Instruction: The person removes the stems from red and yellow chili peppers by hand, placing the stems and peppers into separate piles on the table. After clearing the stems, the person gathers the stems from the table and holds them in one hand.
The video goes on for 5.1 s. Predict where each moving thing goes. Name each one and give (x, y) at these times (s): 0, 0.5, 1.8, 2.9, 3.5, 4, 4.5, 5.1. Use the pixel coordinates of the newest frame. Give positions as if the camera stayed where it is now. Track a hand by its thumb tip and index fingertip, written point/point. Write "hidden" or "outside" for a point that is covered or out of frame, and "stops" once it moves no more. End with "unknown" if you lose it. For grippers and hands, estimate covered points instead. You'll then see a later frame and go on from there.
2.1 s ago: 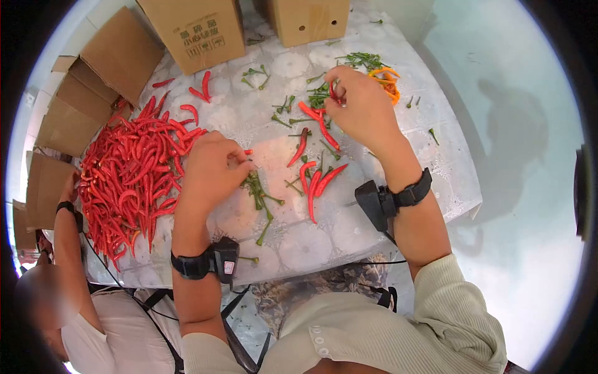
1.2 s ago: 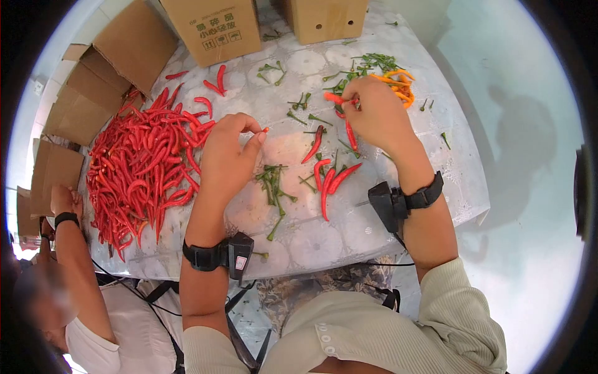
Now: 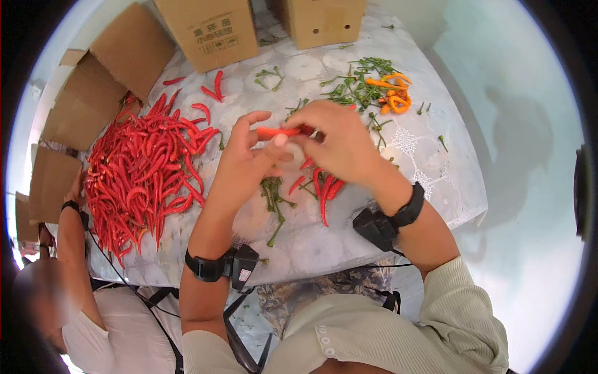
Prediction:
red chili: (278, 133) (256, 142) (254, 134) (259, 159) (159, 139) hidden hidden hidden
red chili: (329, 144) (295, 141) (251, 149) (268, 154) hidden hidden hidden hidden
dark red chili: (307, 163) (307, 163) (307, 163) (307, 163) (307, 163) (307, 163) (296, 165) (262, 147)
short red chili: hidden hidden hidden hidden (304, 142) (312, 162) (321, 175) (278, 138)
left hand: (282, 133)/(277, 123) (265, 131)/(268, 130) (245, 135)/(248, 127) (274, 145)/(278, 151) (168, 131)/(156, 123) (280, 164)/(267, 152) (287, 171)/(283, 159) (287, 143)/(287, 138)
right hand: (296, 139)/(294, 127) (297, 127)/(294, 113) (290, 142)/(288, 131) (292, 147)/(294, 134) (328, 121)/(334, 114) (331, 170)/(324, 155) (336, 184)/(330, 170) (297, 159)/(295, 146)

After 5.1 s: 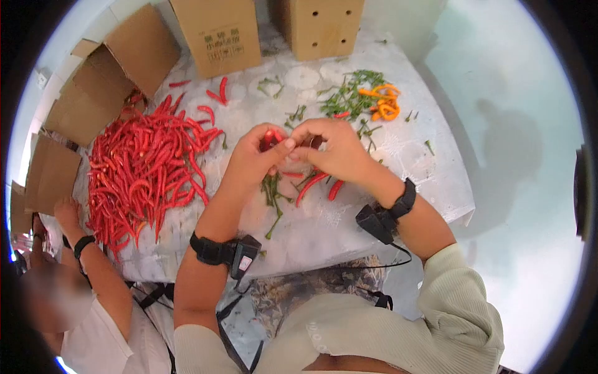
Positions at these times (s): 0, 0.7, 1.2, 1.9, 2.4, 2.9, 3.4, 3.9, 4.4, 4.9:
dark red chili: (268, 139) (271, 143) (275, 147) (278, 159) (276, 152) (282, 151) (279, 149) (266, 139) (248, 131) (243, 135)
long red chili: (309, 187) (295, 165) (294, 151) hidden hidden hidden hidden hidden (257, 160) (261, 134)
short red chili: (279, 137) (277, 137) (283, 142) (286, 155) (283, 146) (289, 146) (286, 141) (271, 135) (255, 128) (252, 130)
left hand: (288, 141)/(287, 138) (297, 143)/(293, 144) (298, 147)/(298, 147) (299, 167)/(301, 165) (298, 156)/(296, 156) (297, 156)/(291, 159) (295, 150)/(287, 152) (290, 142)/(291, 145) (271, 131)/(278, 129) (276, 135)/(271, 135)
right hand: (296, 156)/(294, 145) (315, 171)/(313, 158) (311, 155)/(309, 146) (312, 171)/(312, 163) (311, 157)/(311, 152) (312, 153)/(317, 152) (310, 149)/(314, 149) (309, 147)/(311, 143) (325, 122)/(325, 119) (311, 158)/(313, 151)

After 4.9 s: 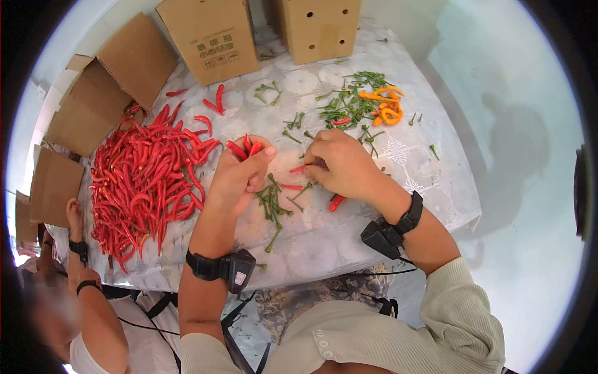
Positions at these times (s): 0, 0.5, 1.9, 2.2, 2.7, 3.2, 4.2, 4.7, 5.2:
bunch of yellow-orange chilies: (386, 105) (386, 105) (386, 105) (386, 103) (384, 111) (398, 124) (402, 83) (410, 82) (405, 148)
dark red chili: (236, 151) (243, 153) (182, 136) hidden hidden hidden hidden hidden hidden
curved red chili: (301, 168) (343, 194) (198, 120) hidden hidden hidden hidden hidden hidden
plump red chili: (336, 202) (337, 205) (189, 131) hidden hidden hidden hidden hidden hidden
left hand: (271, 149)/(266, 149) (276, 158)/(269, 157) (203, 130)/(192, 122) (130, 158)/(115, 149) (262, 221)/(256, 177) (329, 159)/(321, 131) (268, 143)/(272, 141) stops
right hand: (309, 170)/(312, 162) (349, 202)/(345, 194) (357, 107)/(360, 96) (384, 113)/(389, 84) (393, 126)/(389, 104) (414, 132)/(411, 116) (409, 93)/(407, 85) (409, 95)/(413, 96) (410, 165)/(418, 155)

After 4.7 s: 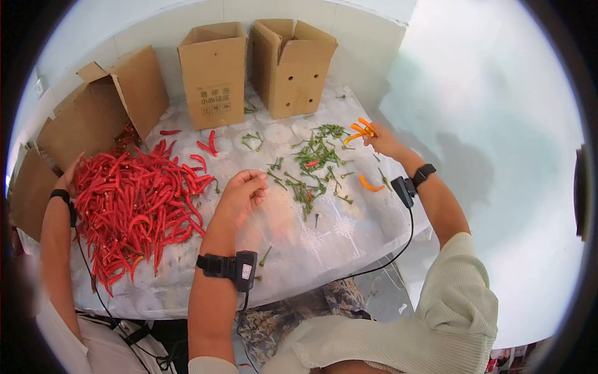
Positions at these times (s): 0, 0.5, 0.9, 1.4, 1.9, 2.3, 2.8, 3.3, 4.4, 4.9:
bunch of yellow-orange chilies: (363, 130) (361, 181) (362, 112) (335, 91) (329, 106) stops
bunch of green chili stems: (314, 161) (314, 161) (314, 161) (314, 161) (314, 161) (314, 161) (314, 161) (304, 186) (313, 168) (313, 168)
left hand: (262, 177)/(264, 176) (260, 177)/(262, 176) (260, 178)/(263, 177) (263, 174)/(267, 175) (257, 171)/(264, 171) (257, 171)/(263, 172) (257, 171)/(262, 172) (259, 177)/(258, 176) (274, 204)/(261, 180) (305, 227)/(292, 178)
right hand: (362, 139)/(365, 140) (366, 192)/(372, 183) (360, 121)/(364, 126) (331, 96)/(336, 93) (335, 102)/(336, 96) (252, 111)/(249, 104) (249, 132)/(248, 129) (291, 173)/(292, 166) (332, 123)/(330, 121) (305, 122)/(302, 121)

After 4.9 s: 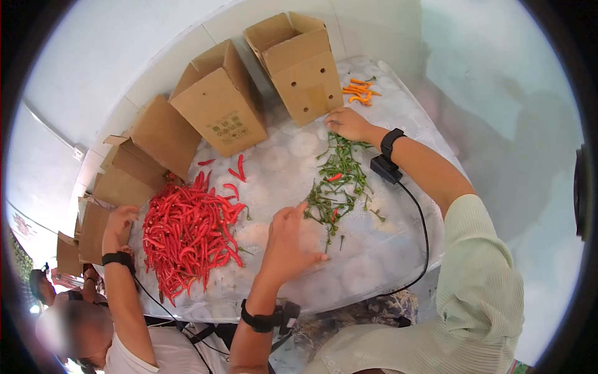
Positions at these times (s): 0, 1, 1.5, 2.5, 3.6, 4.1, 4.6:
bunch of green chili stems: (337, 182) (362, 206) (380, 205) (298, 181) (231, 266) (216, 286) (219, 290)
left hand: (322, 254)/(303, 206) (368, 178)/(358, 165) (393, 223)/(380, 177) (315, 172)/(308, 174) (212, 243)/(221, 248) (197, 266)/(204, 270) (199, 271)/(206, 275)
right hand: (328, 124)/(326, 123) (367, 218)/(378, 179) (391, 216)/(388, 189) (370, 203)/(372, 183) (338, 232)/(343, 204) (280, 265)/(277, 256) (290, 277)/(284, 269)

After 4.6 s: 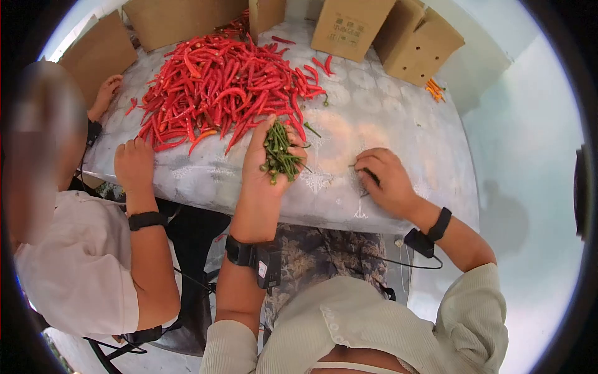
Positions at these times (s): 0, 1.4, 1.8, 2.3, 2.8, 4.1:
bunch of green chili stems: (279, 151) (348, 170) (359, 162) (338, 164) (317, 160) (349, 127)
left hand: (267, 114)/(277, 123) (343, 135)/(346, 146) (355, 128)/(361, 138) (330, 128)/(339, 141) (308, 126)/(315, 135) (331, 111)/(344, 108)
right hand: (363, 178)/(363, 167) (378, 150)/(384, 156) (392, 180)/(398, 177) (378, 161)/(385, 162) (369, 157)/(375, 161) (347, 118)/(351, 111)

